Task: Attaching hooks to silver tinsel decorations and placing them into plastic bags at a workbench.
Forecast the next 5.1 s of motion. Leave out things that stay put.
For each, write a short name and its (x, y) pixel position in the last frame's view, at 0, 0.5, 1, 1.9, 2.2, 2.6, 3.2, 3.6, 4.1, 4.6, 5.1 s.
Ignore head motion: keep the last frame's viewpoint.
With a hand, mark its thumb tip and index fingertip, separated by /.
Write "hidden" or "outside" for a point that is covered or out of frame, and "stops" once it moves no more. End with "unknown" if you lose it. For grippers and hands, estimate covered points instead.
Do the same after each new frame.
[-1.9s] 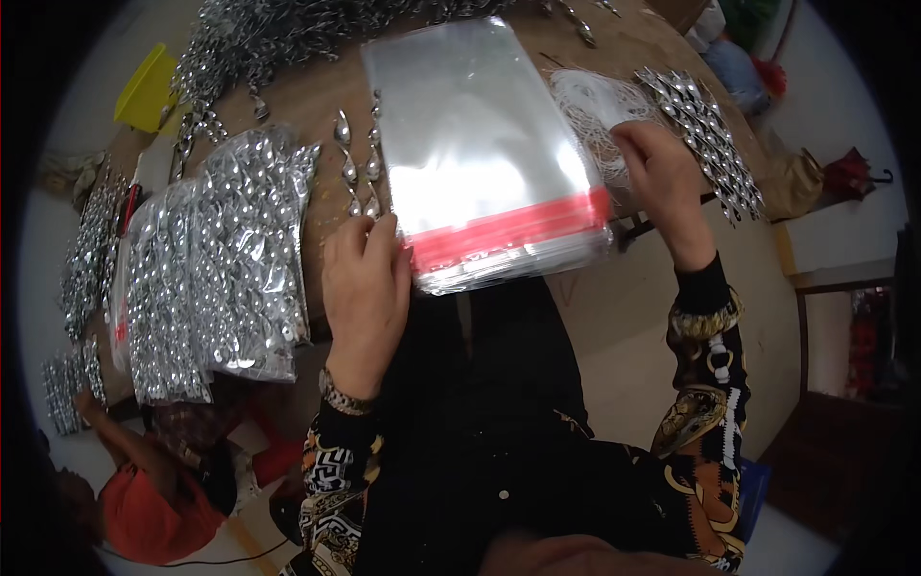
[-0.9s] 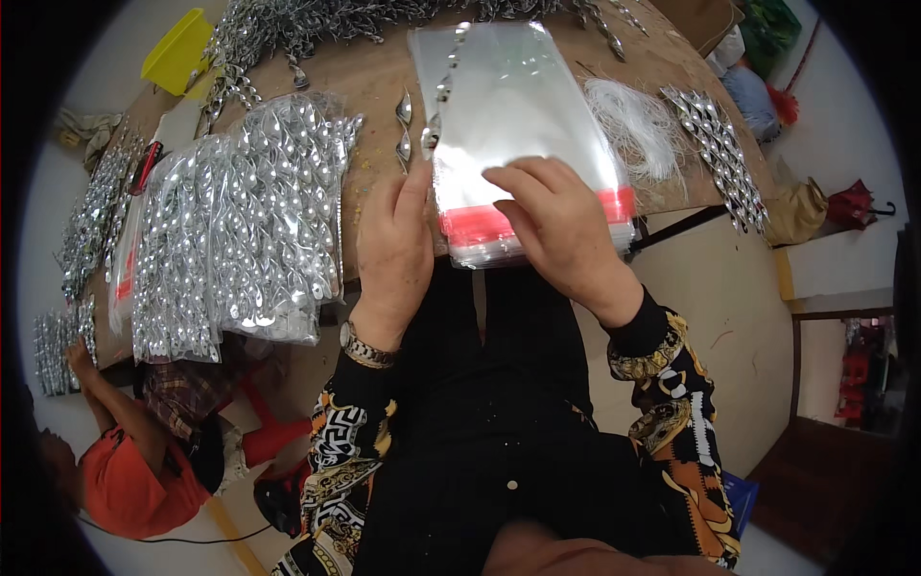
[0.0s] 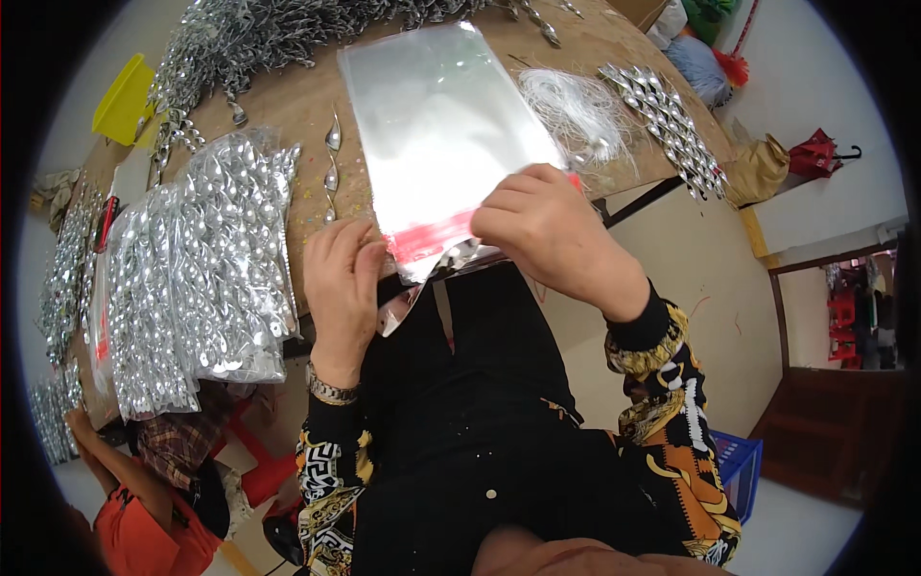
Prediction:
silver twisted spiral ornament: (460, 255) (482, 279) (472, 274) (473, 276) (484, 268) (508, 267) (497, 276) (490, 235) (478, 286) (487, 283) (496, 272)
thin white string: hidden hidden hidden (578, 132) (584, 132) (562, 161) (570, 175) (521, 241) (534, 224) stops
left hand: (377, 243)/(367, 221) (450, 246)/(468, 211) (454, 220)/(469, 212) (478, 224)/(490, 222) (499, 213)/(507, 212) (539, 211)/(542, 199) (530, 222)/(533, 224) (512, 244)/(514, 247) (494, 234)/(509, 235) (487, 232)/(512, 226) (501, 241)/(520, 230)
right hand: (496, 235)/(492, 234) (516, 301)/(520, 291) (594, 154)/(594, 150) (580, 128)/(583, 132) (586, 128)/(581, 133) (575, 165)/(564, 168) (581, 187)/(575, 177) (533, 250)/(530, 230) (555, 227)/(557, 229) (543, 231)/(545, 237) (541, 228)/(541, 233)

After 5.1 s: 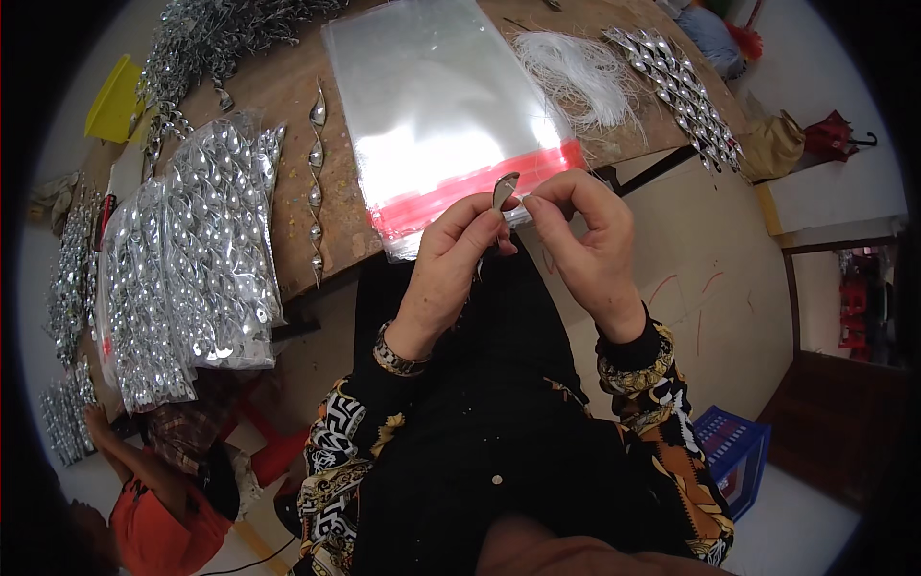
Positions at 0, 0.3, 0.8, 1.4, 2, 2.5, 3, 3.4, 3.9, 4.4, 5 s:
silver twisted spiral ornament: (488, 248) (492, 249) (513, 219) (506, 242) (492, 265) (461, 263) (462, 279) (457, 288) (444, 293) (436, 293) (435, 293)
thin white string: (522, 199) (522, 197) (522, 203) (518, 225) (506, 246) (500, 253) (524, 269) (526, 257) (482, 245) (460, 234) (470, 224)
left hand: (493, 214)/(514, 201) (498, 220)/(518, 204) (508, 233)/(523, 219) (497, 240)/(509, 221) (490, 244)/(501, 239) (391, 204)/(406, 204) (351, 186)/(371, 184) (345, 183)/(366, 182) (384, 175)/(396, 174) (411, 177)/(422, 168) (448, 201)/(458, 170)
right hand: (535, 200)/(535, 205) (535, 198)/(534, 200) (537, 202)/(536, 198) (528, 224)/(526, 221) (518, 246)/(514, 241) (566, 273)/(552, 266) (640, 304)/(642, 299) (657, 270)/(666, 256) (575, 212)/(568, 199) (528, 198)/(521, 185) (516, 213)/(508, 204)

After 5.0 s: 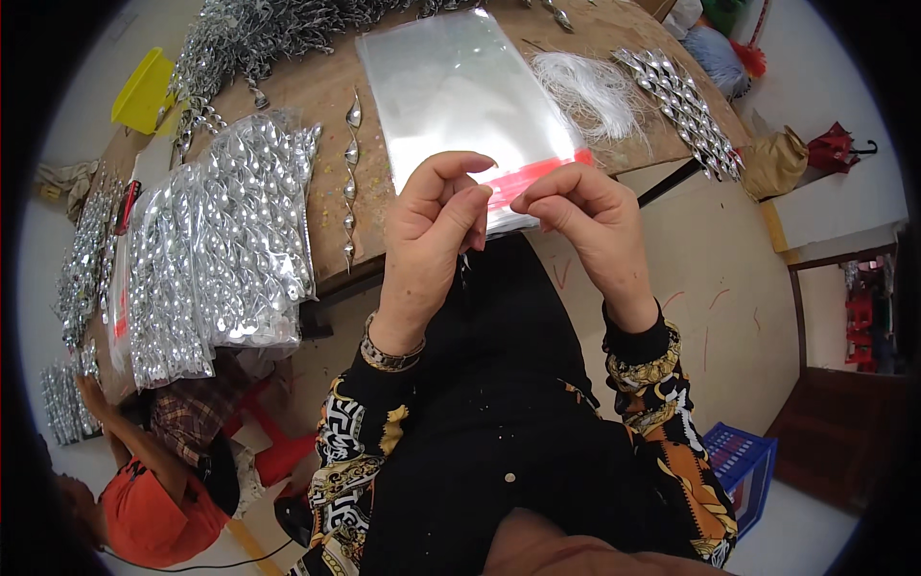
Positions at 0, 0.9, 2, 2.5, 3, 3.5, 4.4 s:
thin white string: (498, 210) (507, 215) (489, 260) (492, 250) (546, 251) (520, 243) (536, 223)
left hand: (481, 188)/(489, 164) (480, 195)/(489, 192) (468, 195)/(477, 200) (476, 202)/(484, 207) (532, 239)/(535, 236) (512, 221)/(518, 227) (520, 225)/(528, 227)
right hand: (537, 203)/(531, 195) (546, 208)/(540, 210) (546, 256)/(537, 243) (505, 256)/(502, 248) (557, 253)/(556, 247) (547, 262)/(529, 250) (548, 232)/(546, 211)

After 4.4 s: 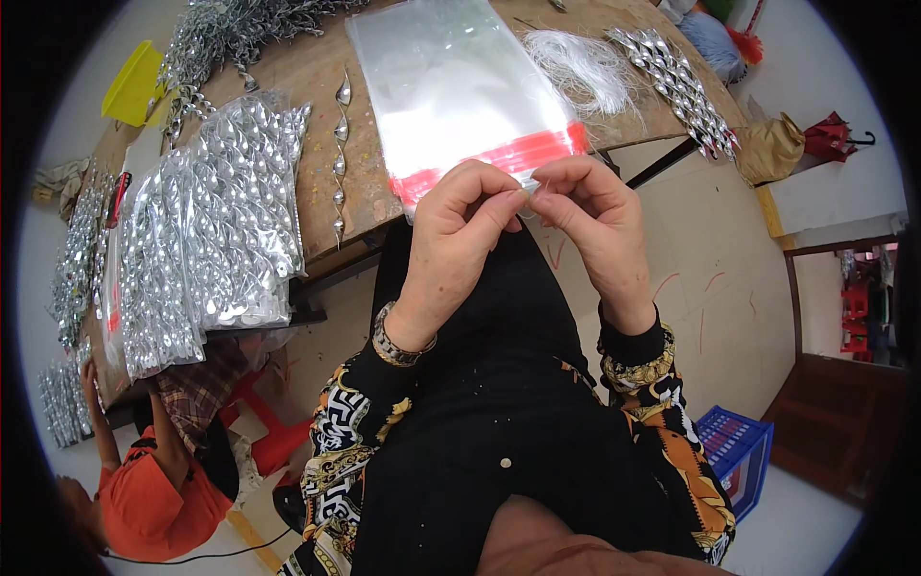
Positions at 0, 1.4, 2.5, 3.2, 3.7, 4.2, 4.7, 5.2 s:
silver twisted spiral ornament: hidden (458, 201) hidden (459, 256) hidden hidden hidden hidden
thin white string: (528, 192) (527, 166) (537, 147) (550, 140) (528, 132) (512, 157) (532, 174) (534, 176)
left hand: (512, 194)/(521, 195) (507, 176)/(511, 153) (516, 160)/(514, 159) (512, 152)/(519, 151) (506, 155)/(516, 152) (514, 169)/(522, 167) (508, 169)/(522, 175) (516, 182)/(533, 188)
right hand: (541, 200)/(538, 180) (560, 171)/(558, 170) (574, 116)/(555, 133) (583, 123)/(577, 138) (550, 152)/(546, 160) (539, 196)/(544, 190) (542, 187)/(545, 182) (552, 172)/(548, 173)

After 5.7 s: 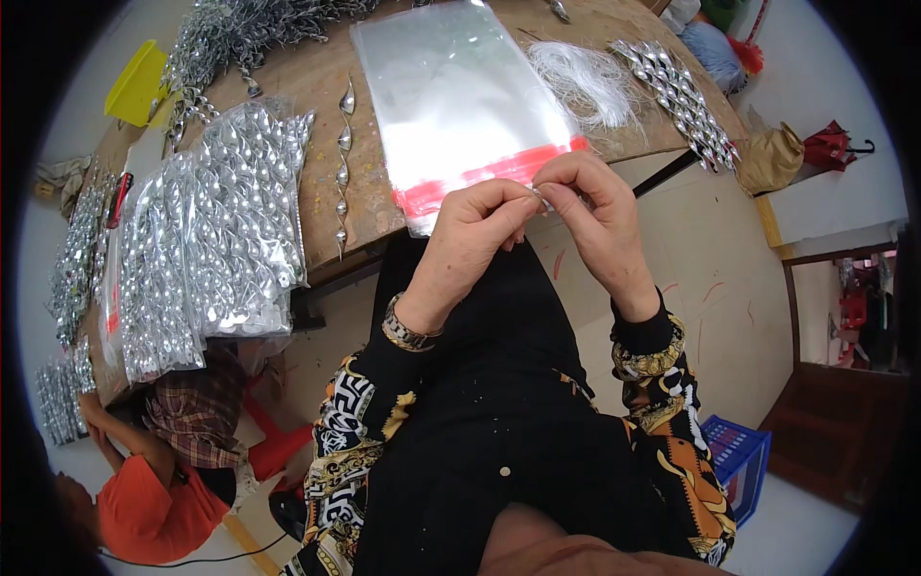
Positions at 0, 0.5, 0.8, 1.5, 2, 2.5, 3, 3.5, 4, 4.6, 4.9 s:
right hand: (551, 188)/(546, 187) (562, 177)/(556, 167) (551, 191)/(545, 187) (546, 193)/(542, 194) (546, 194)/(545, 192) (550, 202)/(546, 194) (548, 200)/(547, 194) (546, 199)/(546, 196) (544, 194)/(541, 192) (544, 197)/(538, 195) (580, 169)/(571, 175)

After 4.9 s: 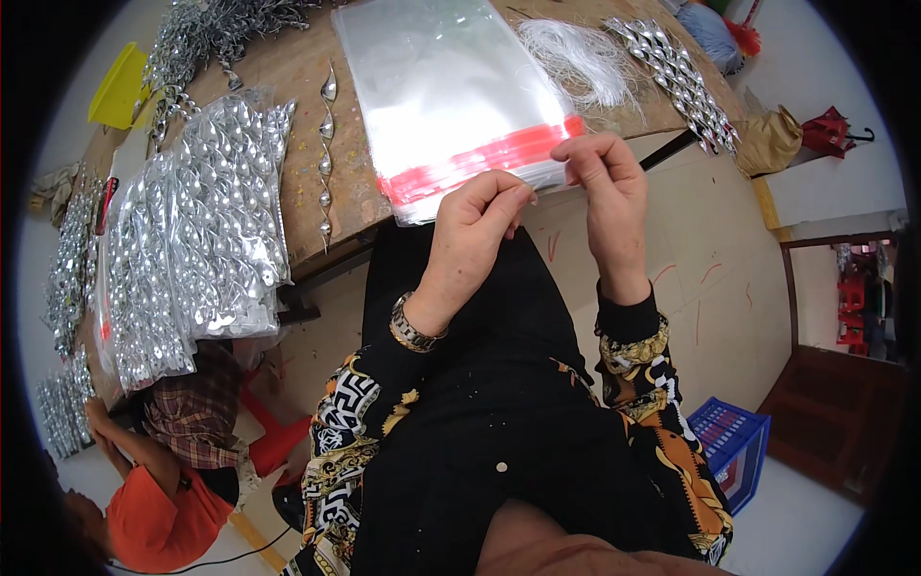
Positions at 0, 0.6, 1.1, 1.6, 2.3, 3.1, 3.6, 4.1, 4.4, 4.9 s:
silver twisted spiral ornament: hidden hidden hidden hidden (577, 117) (706, 60) (689, 68) stops
thin white string: (547, 173) (589, 165) (591, 177) (568, 195) hidden hidden hidden hidden hidden hidden
left hand: (519, 191)/(529, 200) (516, 201)/(524, 211) (494, 216)/(501, 227) (525, 223)/(529, 227) (487, 58)/(502, 48) (440, 144)/(450, 138) (443, 153)/(454, 147) unknown
right hand: (575, 150)/(565, 156) (676, 120)/(662, 129) (700, 117)/(693, 120) (628, 138)/(621, 147) (642, 201)/(637, 192) (722, 92)/(724, 95) (703, 90)/(708, 94) (699, 89)/(703, 90) (698, 89)/(703, 88) (695, 80)/(701, 81)

